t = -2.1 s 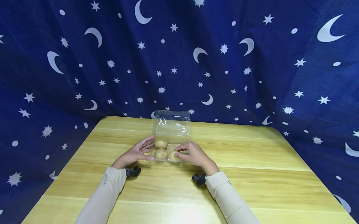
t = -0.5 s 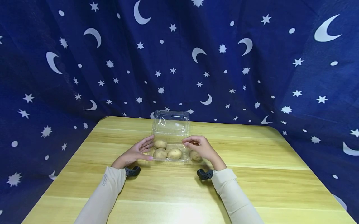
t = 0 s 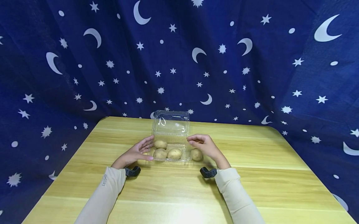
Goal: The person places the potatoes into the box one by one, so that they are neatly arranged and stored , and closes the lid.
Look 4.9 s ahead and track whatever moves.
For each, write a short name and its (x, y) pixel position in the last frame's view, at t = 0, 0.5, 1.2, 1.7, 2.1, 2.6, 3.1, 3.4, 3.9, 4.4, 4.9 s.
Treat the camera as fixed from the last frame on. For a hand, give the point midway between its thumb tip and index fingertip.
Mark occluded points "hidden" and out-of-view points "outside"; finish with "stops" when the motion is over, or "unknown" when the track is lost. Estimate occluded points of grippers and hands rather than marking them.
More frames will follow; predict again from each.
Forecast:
round yellow potato: (196, 154) (196, 154) (196, 154) (196, 154) (197, 154) (197, 153) (198, 149) (199, 145) (197, 142) (194, 140) (191, 139)
right hand: (193, 142) (197, 142) (199, 148) (199, 153) (199, 155) (201, 154) (202, 150) (203, 146) (202, 142) (199, 140) (196, 138)

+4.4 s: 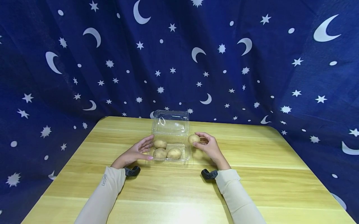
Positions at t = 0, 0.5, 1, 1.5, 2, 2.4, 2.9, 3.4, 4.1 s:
round yellow potato: (194, 140) (191, 139) (185, 139) (182, 138) (178, 140) (175, 142) (175, 142) stops
right hand: (199, 140) (196, 138) (189, 139) (185, 138) (181, 140) (178, 142) stops

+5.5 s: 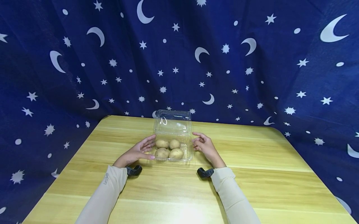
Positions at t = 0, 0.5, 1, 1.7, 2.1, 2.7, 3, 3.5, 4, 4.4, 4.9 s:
clear plastic box's hinged lid: (173, 123) (173, 124) (174, 123) (174, 120) (173, 119) (173, 121) (173, 123) (172, 128) (172, 133) (172, 137) (171, 141)

